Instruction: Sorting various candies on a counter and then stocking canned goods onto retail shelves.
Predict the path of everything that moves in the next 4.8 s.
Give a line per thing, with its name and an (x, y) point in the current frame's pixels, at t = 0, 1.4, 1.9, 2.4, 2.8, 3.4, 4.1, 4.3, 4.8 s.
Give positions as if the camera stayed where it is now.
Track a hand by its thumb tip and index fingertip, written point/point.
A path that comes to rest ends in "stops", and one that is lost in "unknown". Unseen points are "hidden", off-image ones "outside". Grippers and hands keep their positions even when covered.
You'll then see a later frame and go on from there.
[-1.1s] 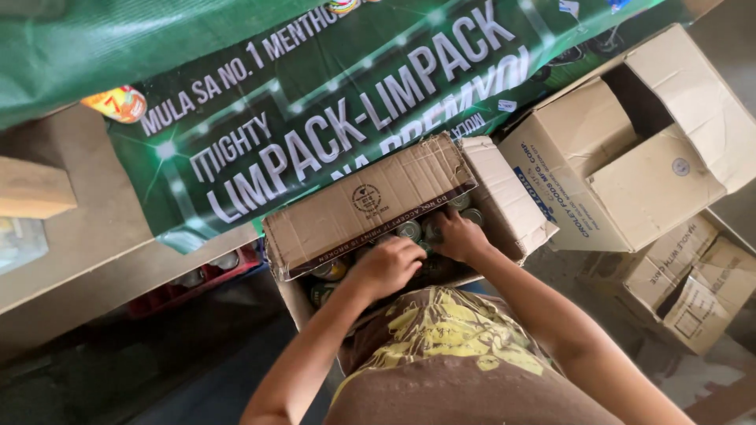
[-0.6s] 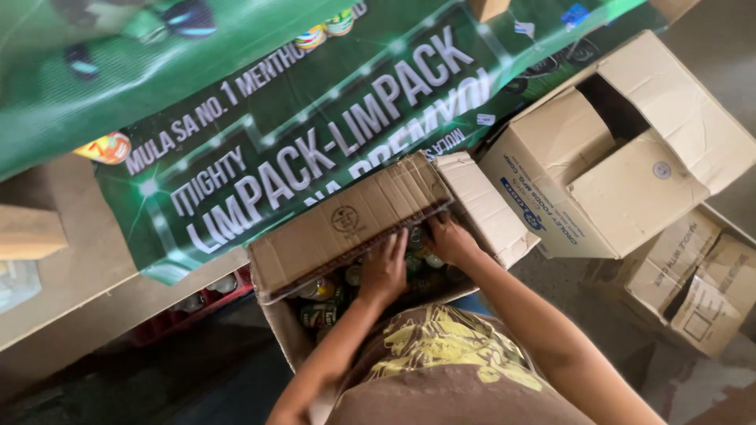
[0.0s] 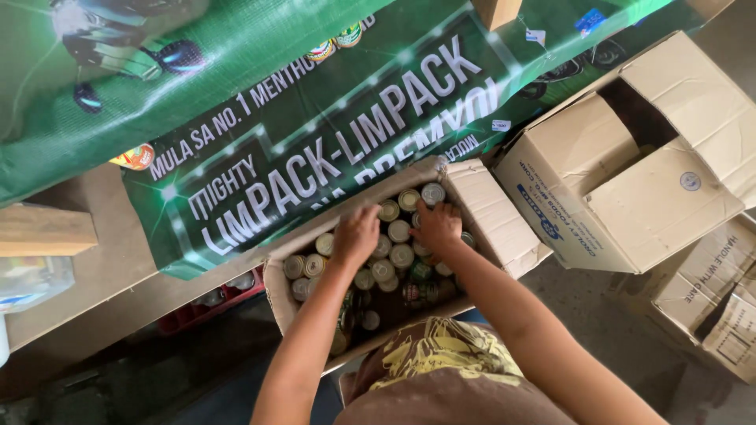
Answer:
red-labeled can: hidden (286, 228) (170, 206) (167, 212) stops
orange-labeled can: hidden (453, 278) (403, 260) (337, 219) (259, 187) (159, 146) stops
left hand: (377, 220)/(375, 205) (273, 252)/(256, 214) (173, 207)/(143, 180) (345, 247)/(326, 186) (181, 140)/(156, 104) (182, 155)/(156, 141) (405, 291)/(406, 278) (426, 293)/(427, 272) (359, 284)/(335, 240)
right hand: (411, 232)/(420, 203) (483, 267)/(469, 247) (437, 248)/(429, 218) (349, 234)/(353, 178) (430, 251)/(424, 238) (438, 253)/(438, 232) (455, 254)/(450, 239) (467, 278)/(453, 244) (422, 280)/(410, 243)

